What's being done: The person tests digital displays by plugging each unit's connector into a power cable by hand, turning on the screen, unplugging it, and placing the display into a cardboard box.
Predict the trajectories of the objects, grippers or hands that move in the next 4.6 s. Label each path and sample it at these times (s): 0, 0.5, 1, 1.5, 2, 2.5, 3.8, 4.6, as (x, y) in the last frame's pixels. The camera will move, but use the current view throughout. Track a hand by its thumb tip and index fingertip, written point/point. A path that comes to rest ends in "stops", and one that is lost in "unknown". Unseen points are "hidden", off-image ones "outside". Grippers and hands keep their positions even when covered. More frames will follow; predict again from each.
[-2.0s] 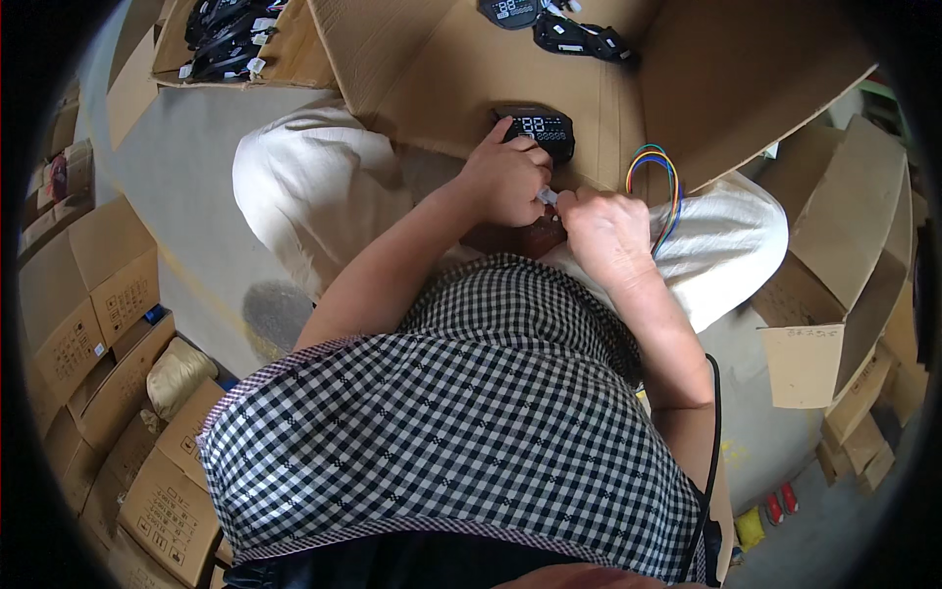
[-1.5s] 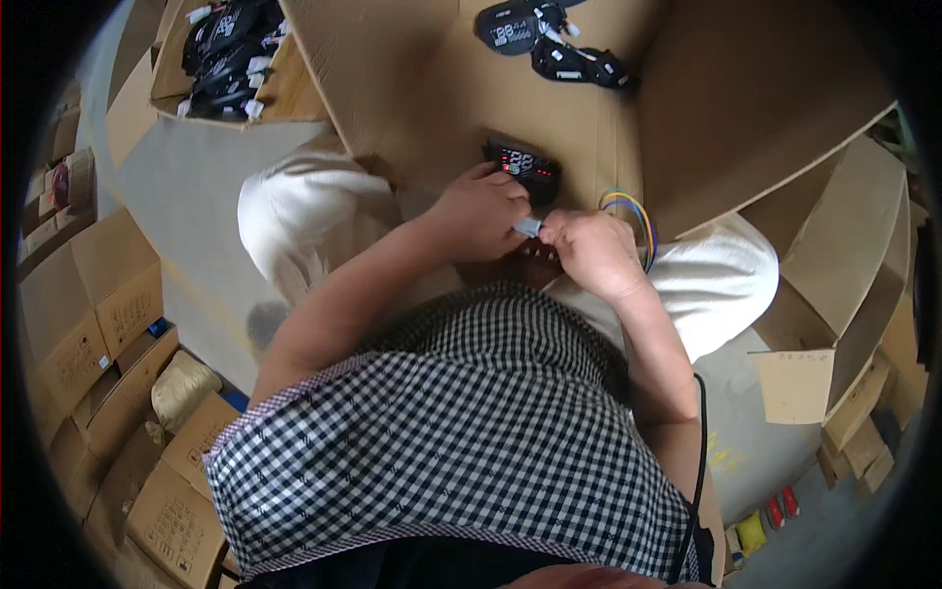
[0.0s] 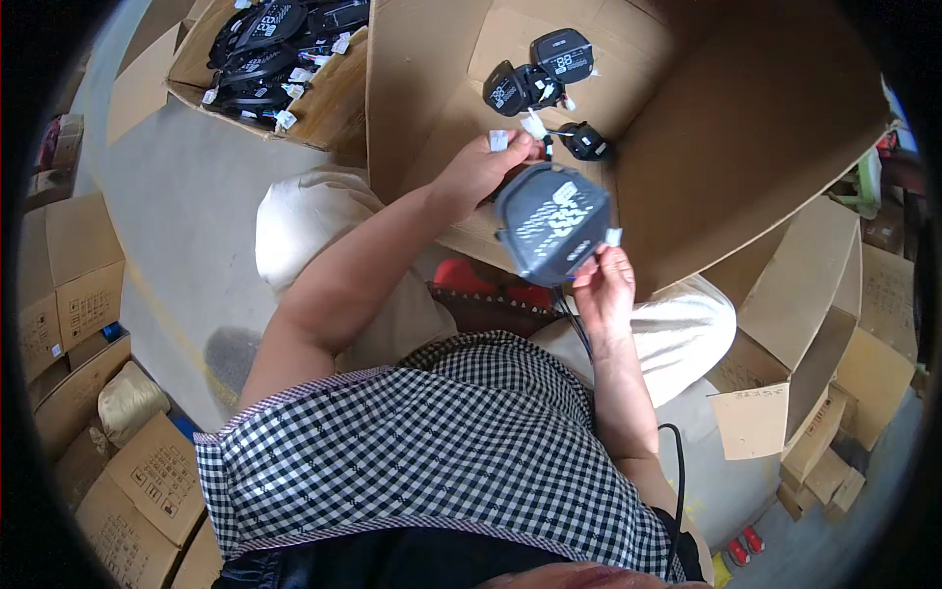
multicolored power cable with white plug: (612, 239) (607, 208) (567, 151) (554, 138) (602, 185) (561, 242) (579, 231) (555, 225)
large angular black digital display: (555, 222) (512, 221) (496, 219) (503, 227) (265, 91) hidden hidden hidden
black digital display: (506, 90) (506, 90) (506, 90) (506, 90) (506, 90) hidden (546, 137) (458, 196)
black digital display: (584, 141) (584, 141) (584, 141) (584, 141) (584, 141) (584, 141) (554, 268) (527, 245)
left hand: (532, 138)/(549, 147) (550, 166)/(563, 176) (545, 154)/(564, 174) (535, 131)/(560, 156) (176, 37)/(202, 21) (527, 122)/(545, 102) (466, 194)/(484, 216) (460, 231)/(472, 228)
right hand: (614, 251)/(605, 249) (603, 218)/(595, 225) (598, 162)/(587, 159) (564, 141)/(561, 144) (601, 186)/(597, 193) (581, 257)/(575, 251) (587, 251)/(588, 241) (555, 234)/(548, 235)

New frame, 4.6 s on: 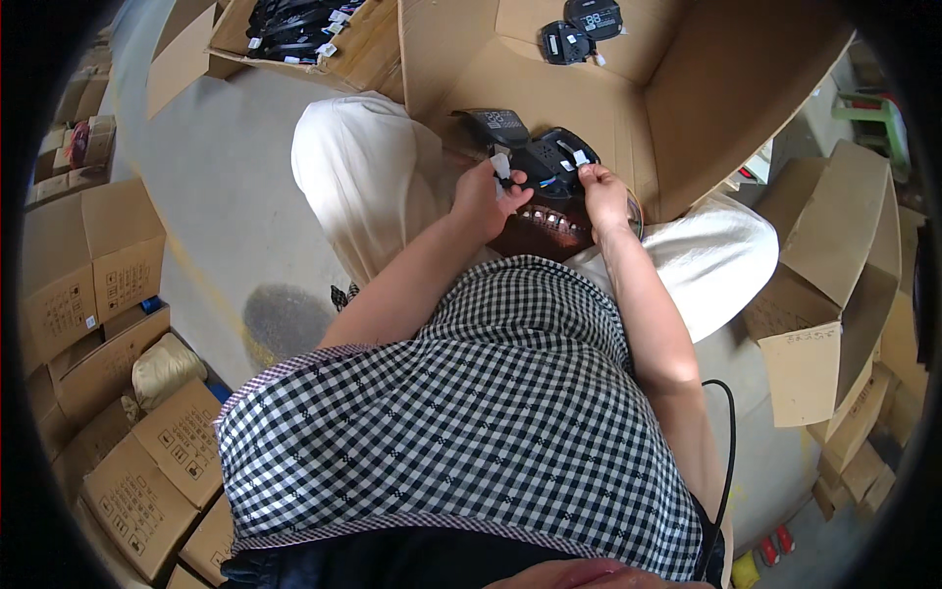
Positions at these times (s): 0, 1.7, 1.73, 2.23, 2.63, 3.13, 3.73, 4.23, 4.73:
multicolored power cable with white plug: (581, 159) (558, 199) (560, 196) (622, 190) (622, 190) (553, 231) (570, 203) (568, 213) (578, 220)
black digital display: (493, 127) (523, 146) (523, 147) (517, 152) (519, 151) (525, 142) (523, 154) (520, 151) (531, 144)
left hand: (497, 159)/(508, 155) (554, 222)/(538, 209) (553, 222)/(539, 209) (534, 229)/(518, 226) (538, 234)/(520, 228) (538, 218)/(544, 185) (551, 224)/(551, 205) (552, 219)/(553, 197) (577, 236)/(587, 178)
right hand: (583, 166)/(577, 170) (571, 215)/(568, 218) (576, 215)/(575, 215) (559, 235)/(562, 233) (560, 230)/(560, 230) (576, 238)/(572, 235) (585, 215)/(590, 217) (571, 213)/(568, 234) (580, 227)/(576, 241)

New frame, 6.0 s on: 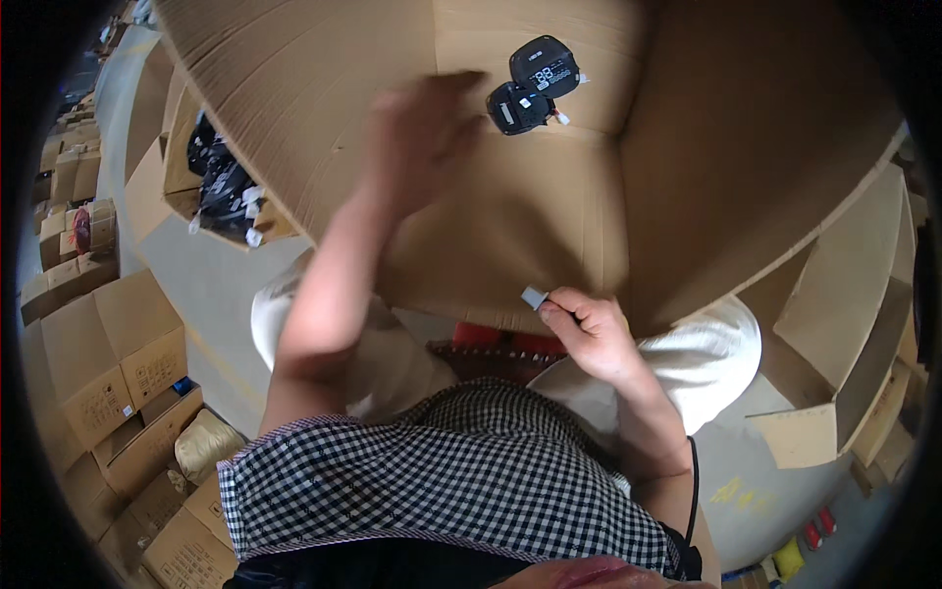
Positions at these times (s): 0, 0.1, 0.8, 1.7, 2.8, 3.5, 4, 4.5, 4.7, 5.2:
multicolored power cable with white plug: (534, 299) (531, 290) (552, 291) hidden (410, 321) (409, 336) (437, 308) (399, 371) (395, 367) (409, 354)
black digital display: (518, 107) (518, 107) (570, 110) (494, 339) (332, 310) (357, 317) (344, 319) (337, 330) stops
rounded black digital display: (545, 66) (545, 66) hidden (458, 275) (369, 330) (341, 368) hidden hidden hidden hidden
left hand: (471, 119)/(473, 78) (496, 113)/(487, 82) (553, 126)/(545, 119) (419, 355)/(425, 341) (336, 319)/(353, 304) (387, 387)/(373, 365) (375, 357)/(365, 348) (375, 356)/(362, 349) (376, 352)/(365, 341) (368, 346)/(362, 338)
right hand: (548, 311)/(546, 312) (542, 305)/(542, 308) (557, 301)/(561, 313) (516, 261)/(503, 213) (388, 316)/(371, 300) (414, 318)/(383, 319) (423, 346)/(418, 297) (402, 381)/(380, 339) (392, 372)/(374, 338) (414, 364)/(402, 330)

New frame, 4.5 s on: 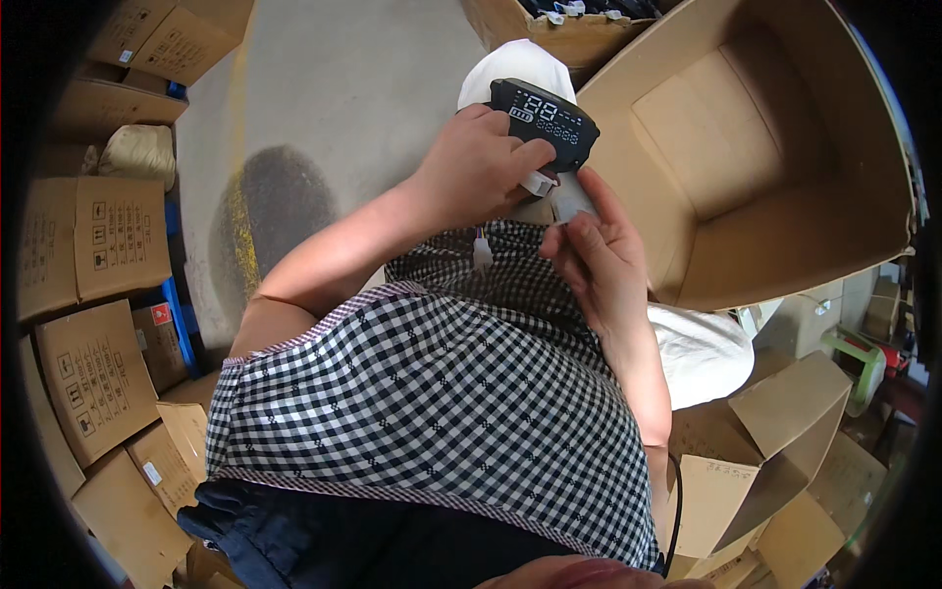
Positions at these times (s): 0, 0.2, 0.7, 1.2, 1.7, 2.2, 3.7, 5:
multicolored power cable with white plug: (568, 211) (565, 204) (573, 208) (567, 214) (536, 233) (507, 250) (693, 367) (672, 125)
black digital display: (543, 122) (544, 123) (553, 125) (378, 66) hidden hidden hidden hidden
large cardboard box: (736, 155) (736, 155) (736, 155) (736, 155) (736, 155) (736, 155) (736, 152) (357, 48)
left hand: (527, 180)/(543, 160) (536, 178)/(547, 159) (549, 164)/(557, 153) (467, 123)/(522, 111) (501, 256)/(515, 234) (486, 267)/(489, 245) (639, 55)/(640, 41) (142, 60)/(144, 62)
right hand: (576, 219)/(575, 169) (571, 203)/(566, 165) (579, 219)/(584, 185) (572, 227)/(567, 196) (550, 244)/(545, 213) (533, 259)/(498, 233) (762, 318)/(771, 319) (650, 124)/(636, 115)

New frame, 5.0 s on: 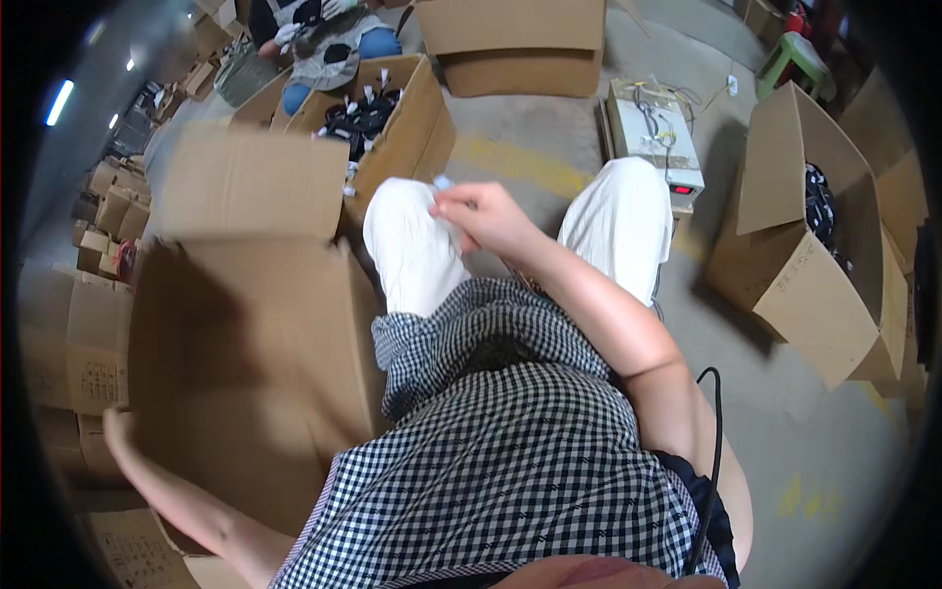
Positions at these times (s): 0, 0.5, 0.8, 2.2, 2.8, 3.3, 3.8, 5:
multicolored power cable with white plug: (443, 184) (477, 210) (501, 214) (649, 328) (709, 265) (846, 399) (798, 282) (789, 277)
large cardboard box: (243, 361) (254, 422) (190, 355) stops
cardboard box with handwritten flap: (807, 228) (807, 228) (807, 228) (792, 206) (780, 183) (773, 198) (732, 158) (701, 148)
left hand: (133, 449)/(137, 449) (210, 436)/(192, 441) (203, 373)/(186, 372) (345, 253)/(345, 241) (653, 152)/(659, 136) (718, 154)/(715, 135) (650, 75)/(647, 73) (554, 153)/(549, 150)
right hand: (424, 213)/(415, 216) (478, 236)/(466, 237) (497, 238)/(487, 241) (766, 211)/(777, 220) (699, 277)/(695, 267) (846, 390)/(841, 390) (782, 261)/(778, 271) (763, 274)/(760, 265)

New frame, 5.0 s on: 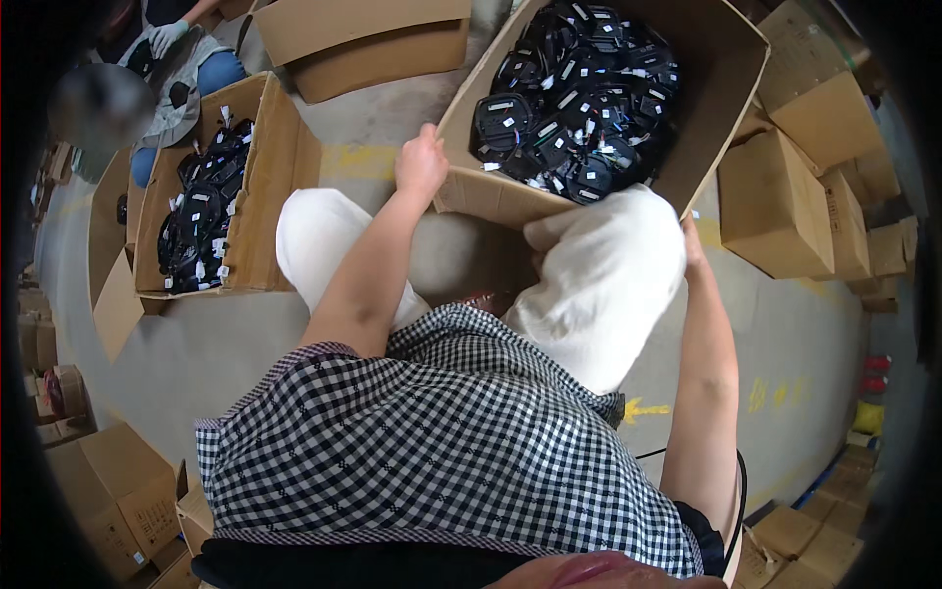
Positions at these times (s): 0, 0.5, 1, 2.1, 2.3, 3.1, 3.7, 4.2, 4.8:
multicolored power cable with white plug: (693, 215) (767, 204) (761, 231) (703, 160) (714, 131) (707, 210) (692, 282) (532, 292) (516, 301)
cardboard box with handwritten flap: (596, 118) (609, 133) (620, 108) (523, 102) (532, 91) (524, 121) stops
black digital display: hidden hidden hidden hidden hidden hidden (471, 216) (456, 266) (459, 272)
left hand: (436, 144)/(430, 141) (403, 230)/(394, 221) (449, 54)/(430, 47) (340, 170)/(328, 167) (343, 151)/(332, 158) (504, 109)/(500, 85) (456, 163)/(457, 168) (478, 294)/(468, 286) (486, 322)/(485, 307)
right hand: (667, 217)/(662, 206) (751, 193)/(744, 199) (735, 231)/(734, 212) (684, 161)/(681, 142) (692, 128)/(690, 124) (606, 303)/(603, 272) (689, 299)/(692, 267) (536, 301)/(528, 308) (524, 305)/(526, 310)

